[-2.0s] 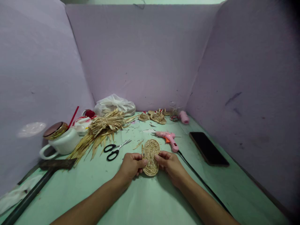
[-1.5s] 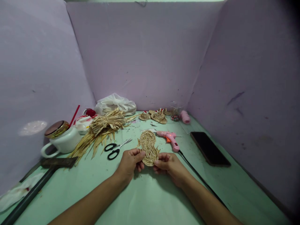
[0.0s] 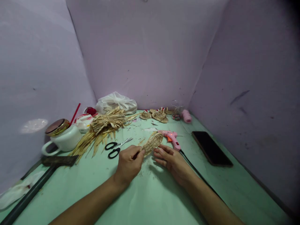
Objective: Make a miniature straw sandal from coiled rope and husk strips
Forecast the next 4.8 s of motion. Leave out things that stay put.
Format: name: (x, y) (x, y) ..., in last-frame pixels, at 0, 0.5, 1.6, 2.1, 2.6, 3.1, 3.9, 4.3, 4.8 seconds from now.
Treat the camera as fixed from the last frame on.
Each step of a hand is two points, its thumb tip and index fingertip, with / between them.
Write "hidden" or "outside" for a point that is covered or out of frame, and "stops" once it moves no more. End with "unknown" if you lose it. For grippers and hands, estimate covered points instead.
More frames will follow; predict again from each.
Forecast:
woven straw sandal sole: (152, 144) (160, 155) (145, 146) (145, 146) (140, 142) (138, 141) (138, 141) (138, 141) (144, 146)
pink hot glue gun: (172, 137) (172, 137) (170, 136) (170, 136) (176, 136) (179, 142) (172, 147) (172, 147) (178, 140)
left hand: (144, 151)/(143, 162) (147, 151)/(154, 160) (148, 153)/(146, 150) (147, 153)/(145, 151) (141, 149)/(139, 146) (139, 148)/(137, 145) (140, 148)/(138, 145) (140, 148)/(138, 144) (145, 152)/(143, 149)
right hand: (158, 150)/(156, 147) (163, 146)/(162, 144) (172, 147)/(177, 145) (171, 145)/(173, 144) (173, 145)/(170, 143) (178, 152)/(172, 149) (170, 156)/(167, 150) (170, 155)/(169, 152) (175, 150)/(171, 145)

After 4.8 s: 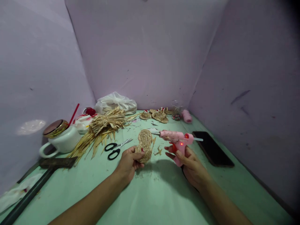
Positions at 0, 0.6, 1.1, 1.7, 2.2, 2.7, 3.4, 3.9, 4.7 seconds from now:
woven straw sandal sole: (144, 146) (150, 150) (146, 148) (148, 144) (146, 144) stops
pink hot glue gun: (180, 141) (178, 140) (170, 145) (164, 150) (178, 148) (174, 151) (172, 153) (172, 154) (174, 151)
left hand: (146, 153)/(144, 150) (151, 158)/(150, 153) (148, 155)/(148, 152) (142, 150)/(147, 149) (139, 147)/(142, 146) stops
right hand: (177, 150)/(172, 146) (175, 150)/(170, 145) (167, 156)/(163, 154) (161, 163)/(155, 159) (176, 160)/(173, 156) (174, 161)/(168, 151) (173, 163)/(170, 158) (173, 164)/(170, 161) (174, 161)/(174, 159)

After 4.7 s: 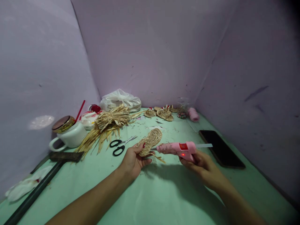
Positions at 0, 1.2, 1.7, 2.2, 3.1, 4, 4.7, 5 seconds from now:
woven straw sandal sole: (150, 142) hidden (153, 145) (154, 146) (159, 151) (165, 155) (155, 169) (155, 169)
pink hot glue gun: (181, 150) (181, 139) stops
right hand: (181, 160)/(181, 158) (163, 148)/(164, 140) (162, 150)/(165, 150) (161, 150)/(166, 149) (165, 153)/(166, 130) (167, 145)/(166, 142) (158, 162)/(156, 159) (159, 162)/(156, 159)

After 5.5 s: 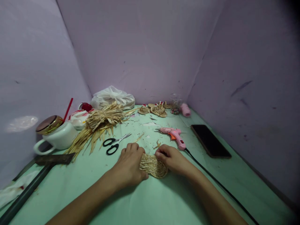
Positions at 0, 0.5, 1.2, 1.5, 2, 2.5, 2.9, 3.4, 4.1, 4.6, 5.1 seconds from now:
woven straw sandal sole: (152, 166) (148, 181) (150, 165) (148, 165) (146, 168) (148, 169) (150, 168) (148, 169) stops
left hand: (146, 176)/(144, 158) (140, 180)/(143, 155) (145, 165)/(147, 162) (146, 166)/(147, 157) (147, 159)/(144, 156) (146, 162)/(146, 157) (146, 161)/(146, 154) (146, 161)/(145, 151) (143, 160)/(143, 150) (145, 156)/(144, 149) (145, 160)/(147, 152)
right hand: (157, 154)/(157, 158) (154, 172)/(149, 161) (154, 164)/(153, 161) (151, 160)/(150, 161) (150, 162)/(150, 162) (149, 162)/(148, 162) (157, 148)/(155, 152) (151, 160)/(149, 161) (150, 162)/(148, 164) (151, 162)/(148, 165) (150, 159)/(148, 162)

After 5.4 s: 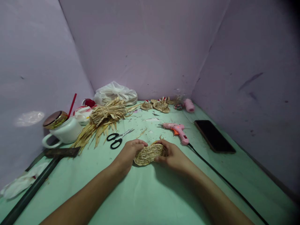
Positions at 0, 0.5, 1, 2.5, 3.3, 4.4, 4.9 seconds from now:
woven straw sandal sole: (150, 154) (159, 154) (156, 159) (149, 145) (149, 149) (151, 153) (149, 149)
left hand: (147, 147)/(147, 146) (149, 154)/(151, 151) (148, 143)/(147, 148) (150, 145)/(149, 142) (152, 149)/(151, 145) (154, 156)/(155, 151) (152, 150)/(150, 149)
right hand: (154, 159)/(152, 145) (159, 145)/(157, 140) (153, 151)/(149, 145) (156, 144)/(151, 142) (156, 147)/(151, 145) (159, 154)/(150, 150) (156, 146)/(153, 147)

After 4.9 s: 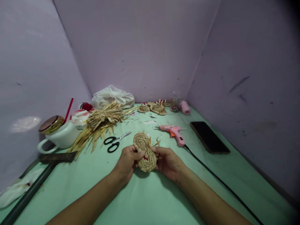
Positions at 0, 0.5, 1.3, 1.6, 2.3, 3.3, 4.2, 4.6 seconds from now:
woven straw sandal sole: (145, 152) (142, 148) (152, 151) (158, 144) (160, 143) (159, 158) (165, 141) (166, 140)
black-handled scissors: (117, 141) (117, 141) (117, 141) (119, 139) (116, 139) (140, 147) (140, 151) (149, 157)
left hand: (148, 153)/(147, 152) (147, 148)/(144, 150) (152, 154)/(147, 146) (118, 138)/(120, 135) (110, 145)/(115, 137) (141, 152)/(142, 138) (146, 159)/(145, 149) (146, 167)/(152, 162)
right hand: (152, 148)/(149, 149) (153, 148)/(150, 145) (149, 148)/(142, 150) (154, 144)/(153, 143) (156, 143)/(155, 139) (154, 151)/(144, 153) (167, 133)/(165, 129) (170, 133)/(167, 129)

